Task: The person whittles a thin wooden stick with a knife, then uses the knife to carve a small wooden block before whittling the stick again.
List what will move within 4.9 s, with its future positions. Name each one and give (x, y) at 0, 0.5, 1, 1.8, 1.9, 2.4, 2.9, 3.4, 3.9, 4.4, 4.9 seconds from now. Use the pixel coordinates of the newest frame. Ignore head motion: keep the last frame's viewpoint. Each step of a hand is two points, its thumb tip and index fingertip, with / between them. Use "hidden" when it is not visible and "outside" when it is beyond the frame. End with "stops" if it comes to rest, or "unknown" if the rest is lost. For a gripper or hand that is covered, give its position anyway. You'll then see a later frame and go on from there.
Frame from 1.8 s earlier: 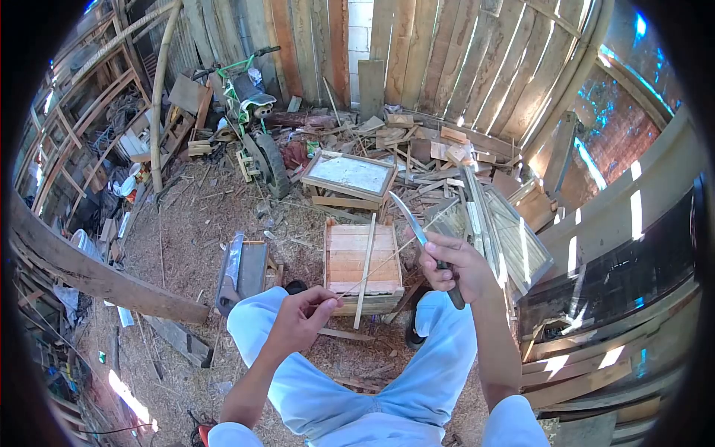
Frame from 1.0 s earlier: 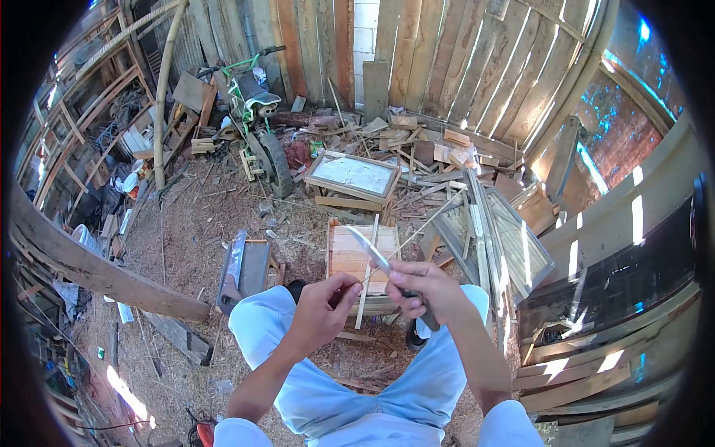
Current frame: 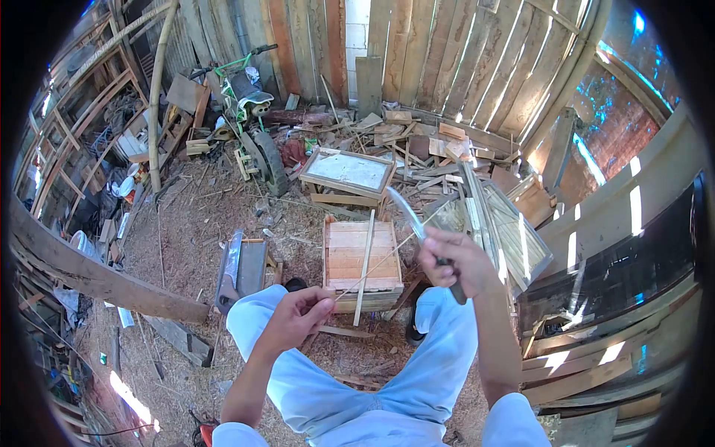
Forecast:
knife with dark handle: (426, 240) (437, 223) (415, 229) (421, 228) (429, 223) (440, 232) (398, 264) (411, 257) (401, 263) (476, 205) (393, 263)
thin wooden stick: (397, 249) (385, 252) (397, 225) (403, 243) (408, 240) (403, 227) (410, 236) (413, 240) (408, 239) (398, 251) (407, 224)
left hand: (333, 300)/(337, 307) (324, 302)/(326, 310) (339, 274)/(338, 276) (369, 278)/(375, 285) (372, 282)/(377, 287) (356, 283)/(364, 285) (356, 290)/(364, 297) (360, 291)/(367, 297) (357, 293)/(365, 299) (338, 303)/(342, 312) (365, 276)/(373, 286)
right hand: (430, 240)/(412, 229) (441, 219)/(425, 211) (415, 223)/(400, 214) (423, 224)/(410, 225) (429, 218)/(417, 220) (442, 226)/(425, 211) (403, 265)/(381, 261) (417, 256)/(395, 246) (408, 258)/(392, 249) (473, 194)/(458, 185) (397, 262)/(378, 256)

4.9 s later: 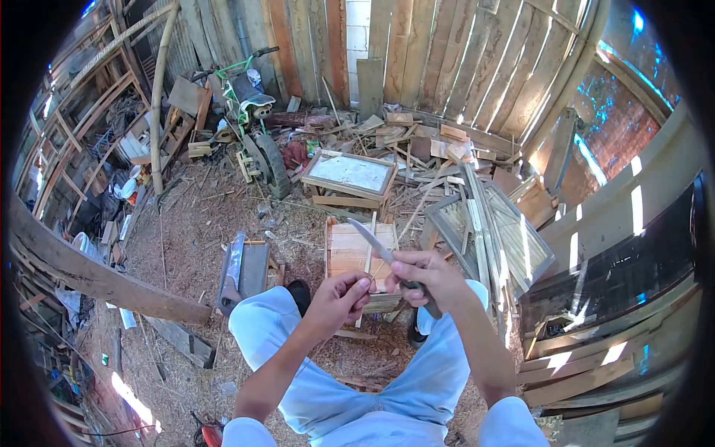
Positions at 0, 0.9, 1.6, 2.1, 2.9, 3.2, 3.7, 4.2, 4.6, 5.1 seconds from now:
knife with dark handle: (394, 264) (429, 238) (393, 270) (437, 231) (394, 249) (416, 249) (422, 202) (390, 239) (385, 247) (439, 219)
thin wooden stick: (408, 226) (407, 241) (402, 225) (403, 246) (316, 171) (319, 213) (376, 217) (369, 236) (399, 215) (387, 234)
left hand: (366, 278)/(375, 287) (353, 287)/(357, 298) (356, 277)/(359, 289) (348, 291)/(351, 301) (351, 211)/(353, 209) (286, 194)/(288, 192) (317, 234)/(319, 226) (348, 241)/(351, 237) (355, 262)/(355, 258) (331, 270)/(331, 266)
right hand: (398, 263)/(379, 258) (434, 235)/(413, 225) (393, 267)/(378, 261) (441, 226)/(421, 219) (383, 262)/(386, 259) (408, 254)/(411, 251) (424, 208)/(424, 198) (390, 244)/(377, 228) (390, 246)/(376, 236) (439, 214)/(425, 204)

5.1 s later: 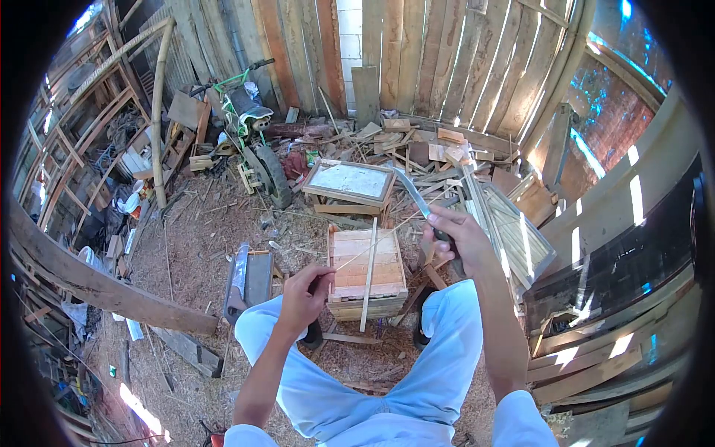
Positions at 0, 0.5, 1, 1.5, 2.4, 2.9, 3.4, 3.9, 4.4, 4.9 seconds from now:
knife with dark handle: (432, 220) (410, 235) (438, 218) (409, 230) (412, 236) (429, 227) (422, 234) (413, 243) (428, 226) (467, 199)
thin wooden stick: (383, 237) (406, 220) (396, 231) (406, 217) (399, 234) (384, 229) (398, 236) (398, 237) (404, 228) (396, 242)
left hand: (331, 274)/(331, 270) (360, 255)/(361, 253) (351, 261)/(350, 259) (377, 239)/(376, 234) (359, 263)/(358, 262) (353, 262)/(359, 270) (365, 265)/(368, 268) (368, 264)/(372, 270) (371, 263)/(379, 270) (350, 286)/(355, 287)
right hand: (432, 215)/(419, 207) (413, 230)/(399, 223) (439, 214)/(427, 208) (412, 226)/(400, 226) (416, 235)/(400, 229) (435, 229)/(418, 213) (429, 235)/(413, 220) (420, 242)/(402, 233) (432, 220)/(420, 212) (473, 184)/(456, 183)

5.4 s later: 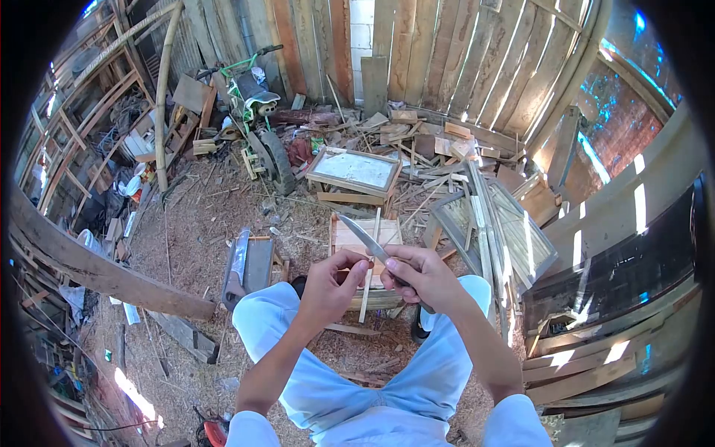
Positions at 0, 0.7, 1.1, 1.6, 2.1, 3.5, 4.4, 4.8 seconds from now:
knife with dark handle: (387, 260) (409, 247) (469, 201) (457, 214) (423, 231) (432, 223) (408, 250) (466, 206)
thin wooden stick: (410, 218) (415, 224) (415, 228) (397, 200) (413, 209) (417, 221) (427, 207) (416, 228)
left hand: (364, 262)/(369, 264) (365, 267)/(372, 279) (355, 265)/(361, 278) (351, 253)/(356, 265) (362, 257)/(365, 270) (367, 260)/(370, 276) (377, 249)/(378, 264) (360, 265)/(360, 280)
right hand: (391, 261)/(375, 250) (416, 248)/(397, 237) (476, 200)/(459, 190) (465, 216)/(451, 200) (427, 228)/(411, 210) (436, 221)/(420, 215) (415, 247)/(396, 234) (471, 203)/(456, 191)

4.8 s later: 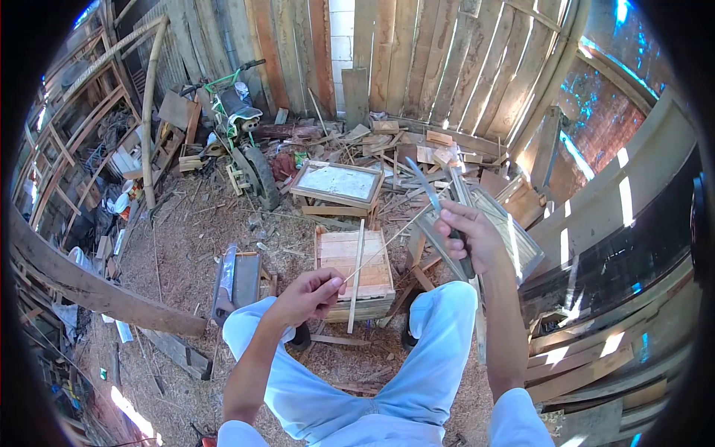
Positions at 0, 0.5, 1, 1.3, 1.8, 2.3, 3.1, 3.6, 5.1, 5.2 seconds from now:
knife with dark handle: (441, 213) (417, 226) (408, 250) (425, 235) (447, 194) (382, 281) (411, 255) (413, 255) (458, 220) (458, 220)
thin wooden stick: (393, 238) (353, 170) (294, 194) (328, 220) (380, 211) (394, 243) (417, 235) (413, 240) (393, 245) (391, 246)
left hand: (341, 276)/(342, 291) (355, 220)/(361, 222) (293, 191)/(297, 188) (252, 196)/(246, 191) (345, 254)/(349, 244) (360, 287)/(366, 279) (356, 294)/(360, 289) (355, 297)/(363, 296) (330, 275)/(331, 275) (331, 275)/(330, 274)
right hand: (446, 211)/(432, 199) (410, 222)/(403, 216) (402, 260)/(403, 258) (424, 237)/(425, 235) (432, 203)/(428, 183) (386, 280)/(372, 265) (416, 253)/(400, 247) (419, 251)/(404, 250) (460, 217)/(448, 202) (460, 216)/(448, 202)

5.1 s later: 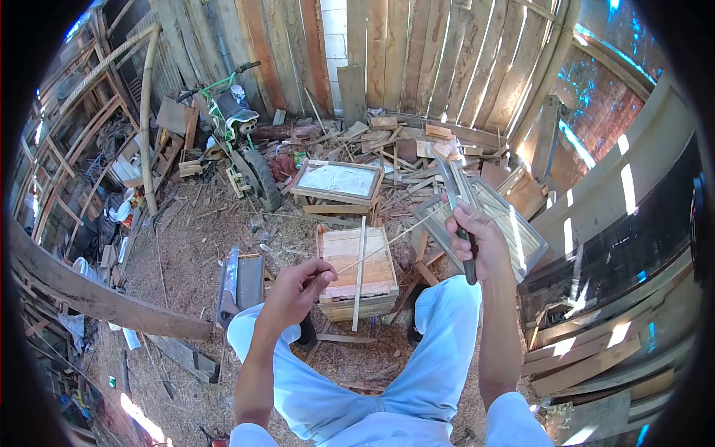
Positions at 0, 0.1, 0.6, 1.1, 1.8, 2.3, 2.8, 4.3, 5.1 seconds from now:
knife with dark handle: (457, 213) (457, 214) (401, 248) (371, 266) (393, 259) (397, 256) (450, 221) (402, 254) (422, 244)
thin wooden stick: (391, 241) (390, 242) (385, 211) (357, 254) (369, 258) (366, 262) (360, 257) (359, 270) (355, 272)
left hand: (330, 274)/(330, 273) (330, 274)/(329, 273) (337, 251)/(335, 249) (352, 261)/(351, 255) (353, 271)/(352, 267) (349, 272)/(348, 269) (327, 275)/(325, 272) (349, 280)/(348, 276) (343, 282)/(343, 278)
right hand: (458, 210)/(446, 196) (459, 209)/(446, 196) (402, 245)/(392, 228) (374, 266)/(358, 255) (396, 259)/(379, 249) (403, 256)/(384, 248) (454, 219)/(438, 206) (406, 252)/(390, 241) (426, 242)/(407, 230)

